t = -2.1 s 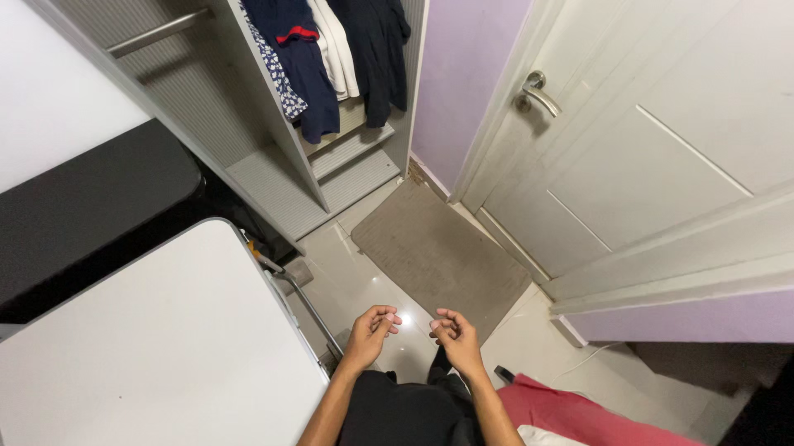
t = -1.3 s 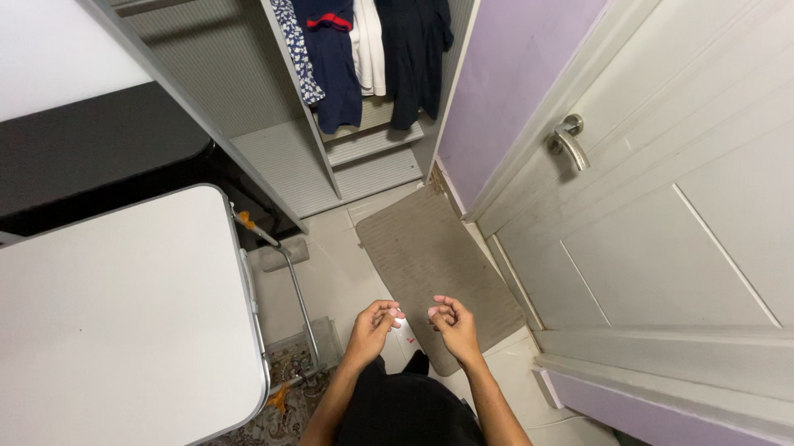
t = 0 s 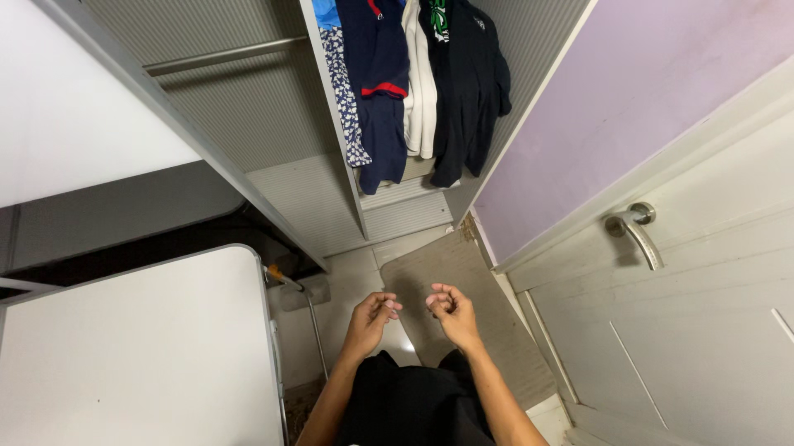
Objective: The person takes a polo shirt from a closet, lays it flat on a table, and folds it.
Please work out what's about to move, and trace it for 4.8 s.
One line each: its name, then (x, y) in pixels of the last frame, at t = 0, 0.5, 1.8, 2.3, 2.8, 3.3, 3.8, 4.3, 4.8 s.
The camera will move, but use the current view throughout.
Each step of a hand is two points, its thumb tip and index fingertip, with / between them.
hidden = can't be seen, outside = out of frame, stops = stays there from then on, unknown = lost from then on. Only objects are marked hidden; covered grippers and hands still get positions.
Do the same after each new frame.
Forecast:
navy polo shirt with red trim: (378, 87) (378, 87) (371, 64) (386, 110) (394, 146) (408, 199) (404, 235) (367, 291) (360, 334)
left hand: (391, 301)/(396, 297) (387, 276)/(392, 272) (381, 178)/(384, 175) (398, 120)/(399, 126) (418, 174)/(410, 171) (395, 203)/(384, 200) (373, 210)/(356, 176) (346, 269)/(324, 259) (342, 348)/(330, 333)
right hand: (431, 301)/(433, 286) (414, 205)/(419, 185) (401, 61)/(404, 75) (453, 153)/(435, 153) (426, 105)/(445, 96) (432, 144)/(418, 135) (399, 203)/(396, 199) (370, 256)/(354, 230) (366, 276)/(358, 280)

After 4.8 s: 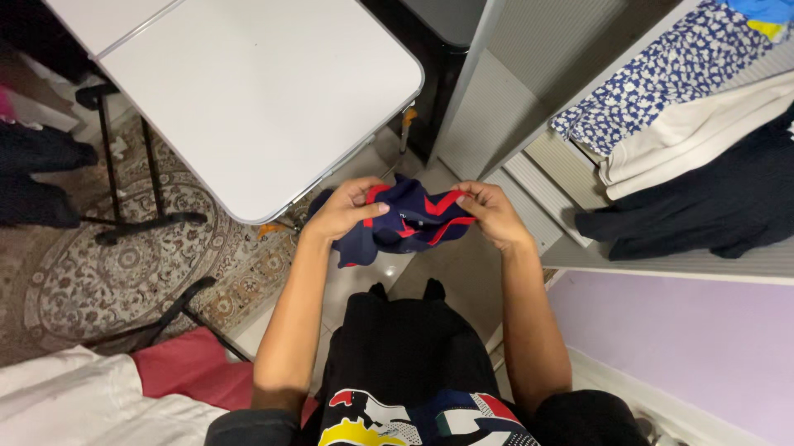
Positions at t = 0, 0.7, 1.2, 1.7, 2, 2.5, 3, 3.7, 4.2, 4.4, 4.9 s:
navy polo shirt with red trim: (397, 223) (414, 250) (376, 260) (295, 293) (271, 301) (238, 285) (199, 244) (154, 198) (143, 198) (151, 179) (168, 153)
left hand: (387, 210)/(393, 193) (354, 226)/(368, 230) (315, 256)/(333, 256) (223, 297)/(239, 294) (197, 305)/(214, 305) (158, 293)/(177, 286) (124, 241)/(138, 242) (68, 220)/(80, 182) (69, 153)/(72, 143) (70, 136)/(71, 124) (104, 107)/(104, 96)
right hand: (457, 199)/(449, 193) (458, 230)/(442, 213) (418, 235)/(398, 217) (329, 260)/(314, 248) (290, 265)/(276, 260) (252, 235)/(250, 248) (204, 228)/(208, 210) (191, 172)/(194, 175) (157, 234)/(169, 204) (182, 210)/(187, 211) (201, 150)/(209, 159)

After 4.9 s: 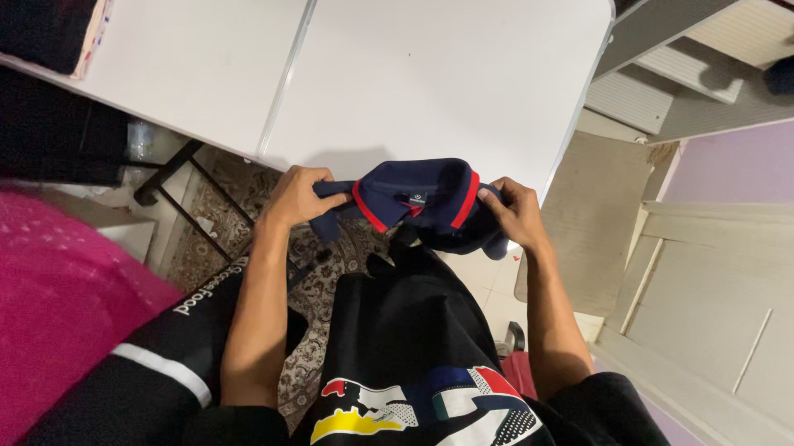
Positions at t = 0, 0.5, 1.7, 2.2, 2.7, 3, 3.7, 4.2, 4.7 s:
navy polo shirt with red trim: (413, 211) (410, 181) (390, 78) (391, 87) (388, 89) (394, 85) (392, 72) (393, 83) (398, 108)
left hand: (341, 197)/(328, 186) (331, 122)/(324, 124) (271, 8)/outside outside (299, 5)/outside outside (275, 43)/(254, 26) (251, 127)/(246, 133) (265, 170)/(255, 171)
right hand: (483, 192)/(487, 197) (488, 143)/(491, 149) (512, 77)/(521, 72) (544, 112)/(559, 99) (502, 86)/(534, 74) (509, 67)/(546, 54) (488, 119)/(512, 115) (468, 207)/(468, 215) (483, 229)/(488, 229)

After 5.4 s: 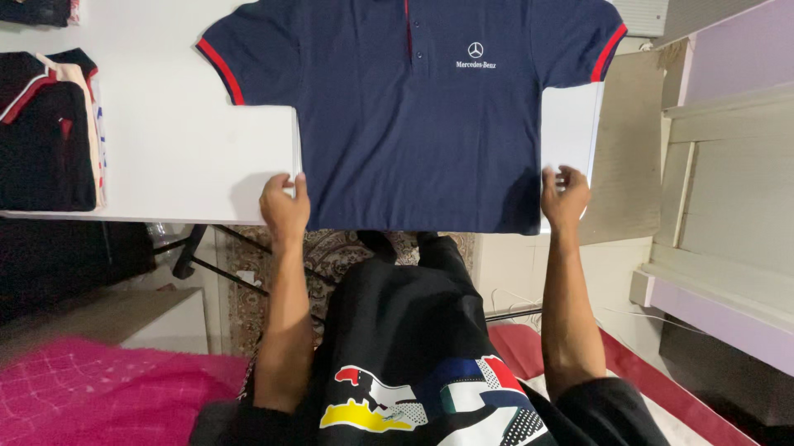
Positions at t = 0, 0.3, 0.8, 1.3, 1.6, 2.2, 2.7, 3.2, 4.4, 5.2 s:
navy polo shirt with red trim: (419, 118) (417, 113) (418, 110) (420, 103) (417, 97) (414, 97) (414, 96) (413, 90) (416, 107) (415, 114)
left hand: (300, 175)/(288, 176) (305, 148)/(293, 147) (305, 152)/(295, 153) (301, 60)/(277, 32) (282, 45)/(248, 9) outside outside outside (313, 184)/(294, 177) (288, 222)/(281, 225)
right hand: (548, 168)/(561, 168) (530, 126)/(538, 130) (538, 130)/(552, 131) (537, 26)/outside (547, 25)/outside outside outside outside (527, 179)/(549, 165) (552, 217)/(558, 214)

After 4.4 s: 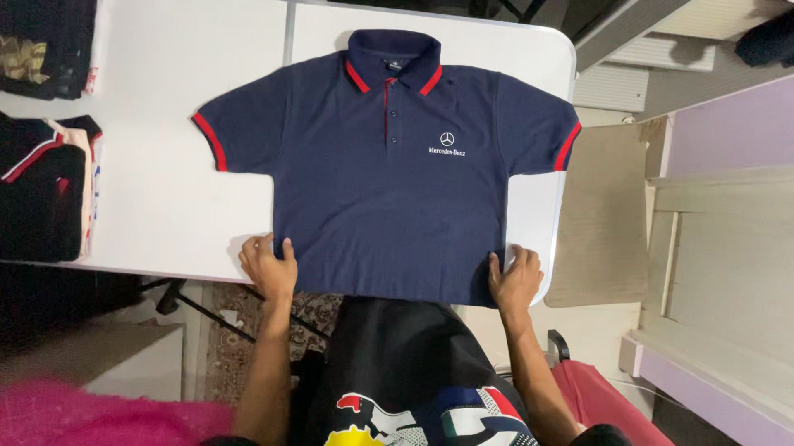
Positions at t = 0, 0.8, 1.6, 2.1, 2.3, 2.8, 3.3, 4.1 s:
navy polo shirt with red trim: (390, 180) (390, 184) (393, 200) (395, 197) (395, 194) (395, 200) (393, 213) (392, 184)
left hand: (287, 244)/(270, 236) (262, 278)/(254, 280) (285, 304)/(284, 307) (340, 332)/(336, 322) (331, 317)/(307, 295) (327, 321)/(323, 312) (287, 343)/(277, 325) (271, 218)/(276, 219)
right hand: (491, 254)/(512, 243) (517, 291)/(524, 288) (494, 326)/(489, 322) (486, 345)/(487, 343) (489, 348)/(490, 344) (501, 357)/(502, 352) (523, 355)/(530, 345) (522, 211)/(522, 208)

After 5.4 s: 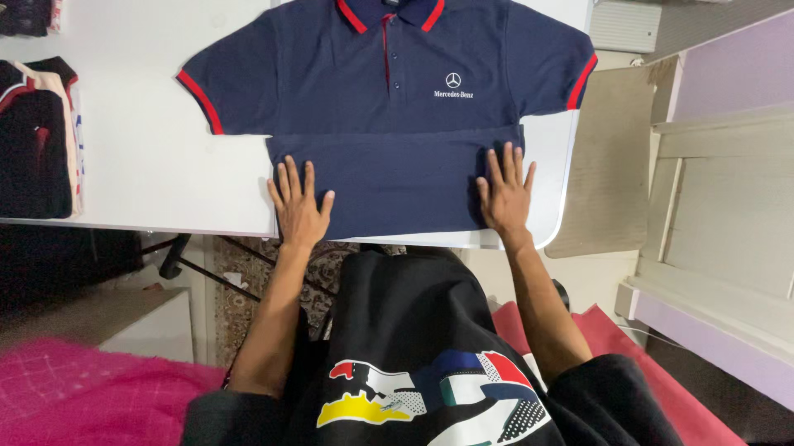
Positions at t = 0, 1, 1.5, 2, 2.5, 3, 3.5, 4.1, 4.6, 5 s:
navy polo shirt with red trim: (395, 126) (397, 125) (398, 130) (398, 142) (400, 137) (400, 137) (400, 137) (411, 133) (434, 151) (440, 165)
left hand: (332, 191)/(308, 161) (305, 154)/(298, 139) (286, 178)/(290, 170) (309, 285)/(312, 275) (325, 266)/(327, 259) (268, 174)/(255, 156) (245, 90)/(219, 58) (252, 69)/(246, 59) (348, 181)/(346, 166) (395, 42)/(408, 25)
right hand: (481, 177)/(493, 149) (514, 144)/(531, 122) (528, 186)/(532, 183) (522, 281)/(521, 278) (523, 264)/(520, 259) (505, 190)/(501, 188) (456, 179)/(453, 177) (344, 114)/(351, 109) (381, 119)/(391, 109) (474, 214)/(470, 202)

